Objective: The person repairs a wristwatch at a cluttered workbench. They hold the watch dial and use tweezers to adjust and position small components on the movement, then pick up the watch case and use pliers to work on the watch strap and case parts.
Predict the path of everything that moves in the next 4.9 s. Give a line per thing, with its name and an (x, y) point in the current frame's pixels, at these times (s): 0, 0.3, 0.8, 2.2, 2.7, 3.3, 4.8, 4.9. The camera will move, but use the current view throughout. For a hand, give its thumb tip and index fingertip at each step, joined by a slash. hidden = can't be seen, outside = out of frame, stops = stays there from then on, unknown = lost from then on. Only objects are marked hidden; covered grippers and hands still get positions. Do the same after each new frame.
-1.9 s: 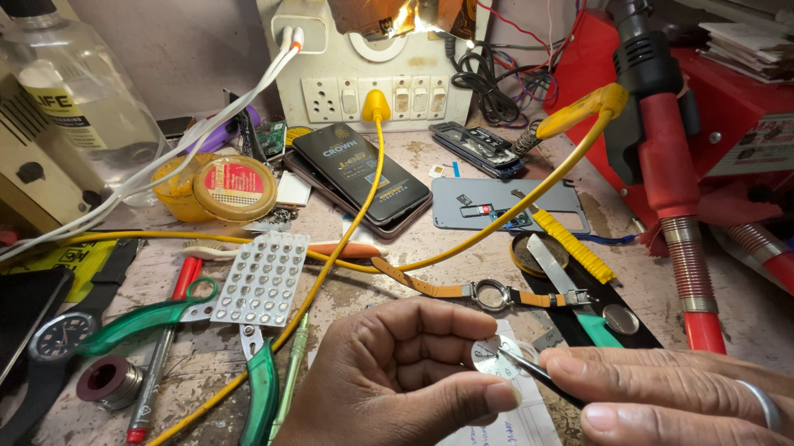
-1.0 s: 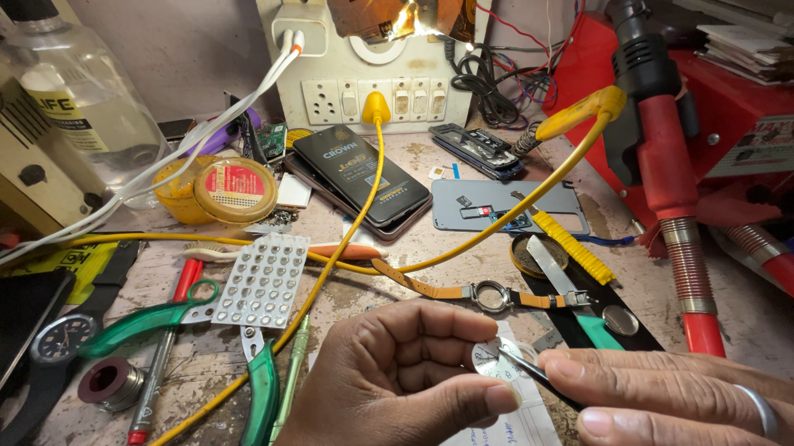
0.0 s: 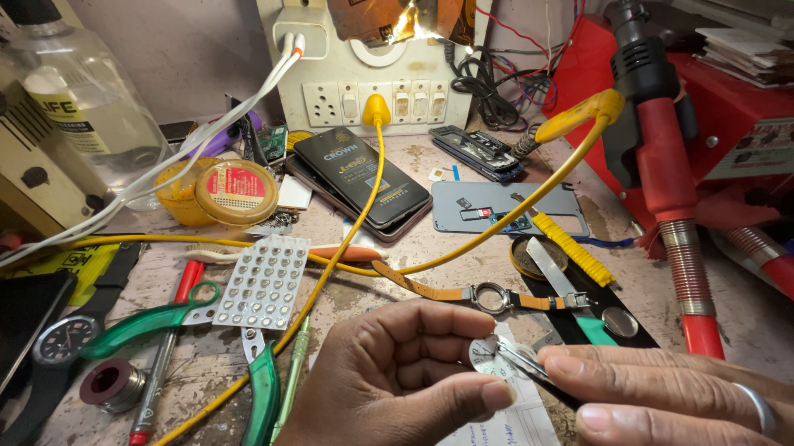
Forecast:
white watch dial with movement: (493, 357) (481, 346) (471, 344) (449, 331) (444, 322) (449, 327) stops
metal tweezers: (564, 393) (599, 373) (645, 347) (611, 257) (627, 353) (627, 367) (569, 389) (568, 389)
left hand: (488, 391)/(489, 332) (479, 380)/(476, 321) (472, 381)/(469, 323) (454, 363)/(450, 310) (440, 343)/(450, 302) (449, 352)/(455, 306) stops
right hand: outside/(593, 409) (652, 422)/(642, 368) (626, 351)/(624, 305) (567, 294)/(573, 261) (556, 361)/(589, 327) (552, 370)/(564, 352) (532, 392)/(542, 375) (530, 396)/(537, 385)

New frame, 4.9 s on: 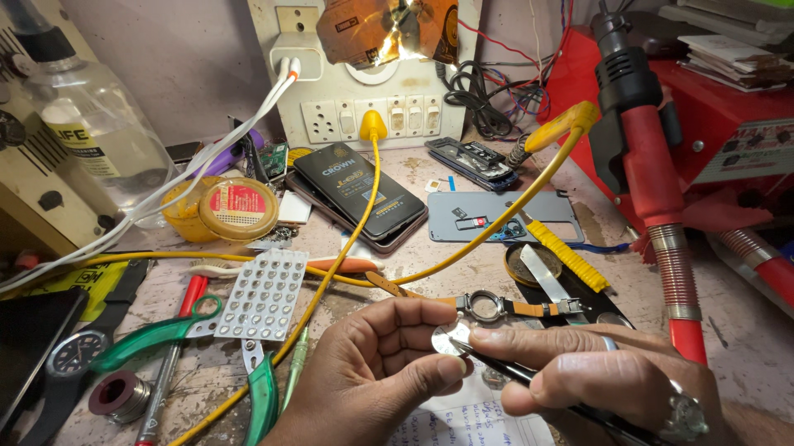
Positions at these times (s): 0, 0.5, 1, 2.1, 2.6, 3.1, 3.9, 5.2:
metal tweezers: (564, 396) (565, 401) (565, 399) (572, 395) (566, 401) (521, 388) (573, 396) (527, 317)
right hand: (527, 404)/(532, 393) (509, 400)/(538, 380) (520, 404)/(536, 382) (535, 395)/(538, 388) (537, 396)/(535, 389) (519, 429)/(534, 388) (536, 386)/(533, 387) (497, 335)/(496, 338)

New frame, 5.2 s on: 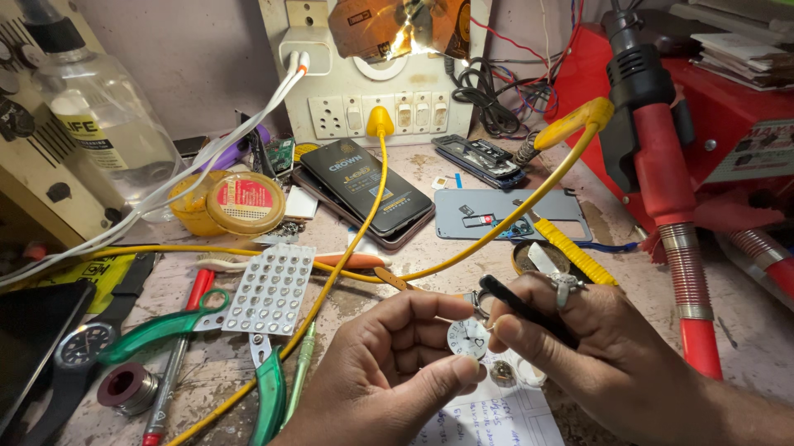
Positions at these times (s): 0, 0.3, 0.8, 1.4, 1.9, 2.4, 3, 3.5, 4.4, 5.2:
left hand: (468, 370)/(468, 317) (464, 361)/(470, 313) (463, 359)/(463, 317) (466, 360)/(466, 321) (460, 356)/(466, 321) (460, 357)/(466, 322) stops

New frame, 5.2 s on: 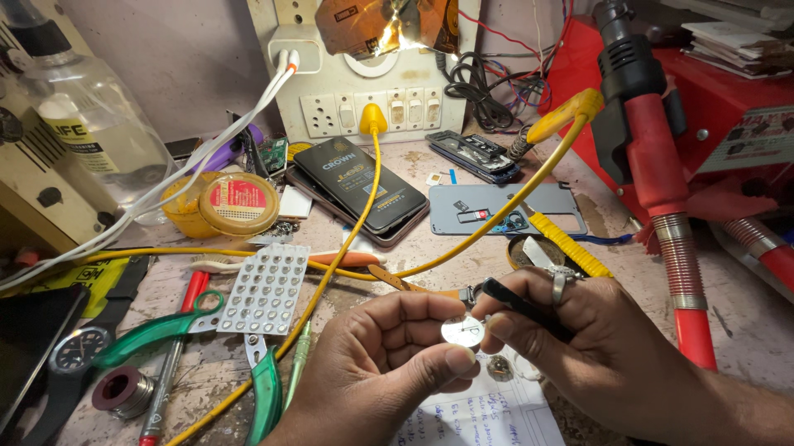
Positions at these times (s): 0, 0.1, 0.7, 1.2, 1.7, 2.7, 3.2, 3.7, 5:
white watch dial with movement: (463, 331) (463, 331) (466, 335) (468, 339) (471, 342) (470, 336) (475, 350) (461, 351) (444, 313)
metal tweezers: (531, 312) (531, 312) (532, 308) (533, 304) (549, 317) (550, 319) (567, 334) (566, 335) (526, 330)
watch case with tan strap: (475, 294) (475, 294) (475, 294) (475, 294) (475, 294) (475, 294) (475, 294) (475, 294) (472, 328)
left hand: (459, 357)/(460, 315) (459, 357)/(460, 315) (460, 359)/(463, 316) (464, 369)/(467, 318) (463, 378)/(470, 322) (471, 381)/(463, 293) (477, 371)/(475, 317) (476, 386)/(453, 287) (455, 339)/(424, 242)
right hand: (498, 331)/(486, 331) (497, 333)/(488, 332) (499, 325)/(488, 327) (504, 322)/(490, 322) (506, 327)/(493, 300) (509, 336)/(498, 313) (500, 352)/(494, 319) (498, 350)/(490, 313) (490, 360)/(474, 299)

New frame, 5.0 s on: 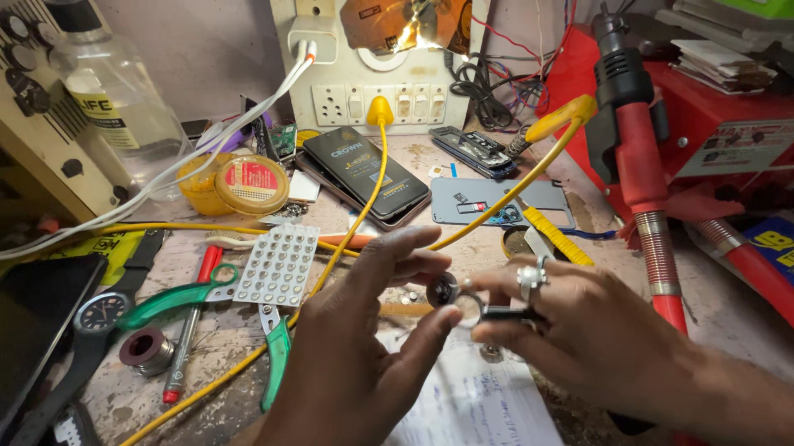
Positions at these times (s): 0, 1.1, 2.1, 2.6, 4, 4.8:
white watch dial with movement: (443, 290) (447, 353) (449, 386) (447, 386) (458, 389) (458, 397)
metal tweezers: (515, 313) (544, 331) (509, 351) (510, 357) (581, 289) (589, 313)
watch case with tan strap: (465, 310) (452, 392) (448, 389) (446, 387) (459, 390) (458, 398)
left hand: (452, 314)/(428, 225) (450, 386)/(460, 267) (460, 435)/(454, 298) (451, 434)/(456, 298) (452, 438)/(453, 297) outside/(422, 341)
right hand: (481, 340)/(468, 285) (489, 368)/(488, 353) (479, 364)/(467, 355) (478, 383)/(461, 359) (604, 230)/(532, 282) (524, 348)/(520, 325)

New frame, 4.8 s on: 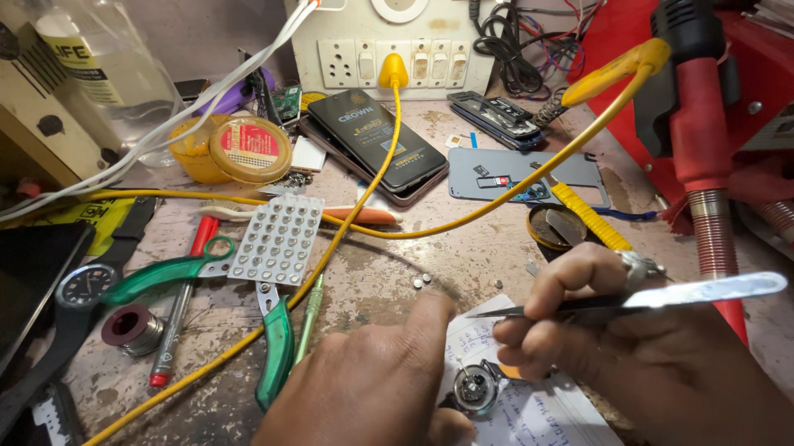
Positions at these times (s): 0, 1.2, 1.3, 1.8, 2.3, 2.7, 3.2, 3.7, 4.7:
white watch dial with movement: (474, 387) (469, 357) (469, 355) (474, 355) (479, 359) stops
metal tweezers: (627, 301) (538, 367) (537, 367) (636, 292) (611, 314) (607, 308) (610, 313) stops
watch case with tan strap: (474, 388) (469, 358) (469, 356) (474, 356) (479, 360) stops
left hand: (455, 439)/(436, 324) (450, 414)/(440, 346) (435, 381)/(433, 339) (438, 362)/(440, 353) (445, 361)/(441, 360) (449, 360)/(441, 359) (445, 365)/(444, 364) (450, 361)/(446, 360) (446, 354)/(435, 366)
right hand: (549, 337)/(544, 311) (523, 374)/(496, 352) (524, 370)/(496, 347) (559, 325)/(532, 297) (527, 358)/(531, 324) (526, 356)/(528, 324) (524, 360)/(530, 334) (526, 361)/(532, 331) (520, 358)/(513, 341)

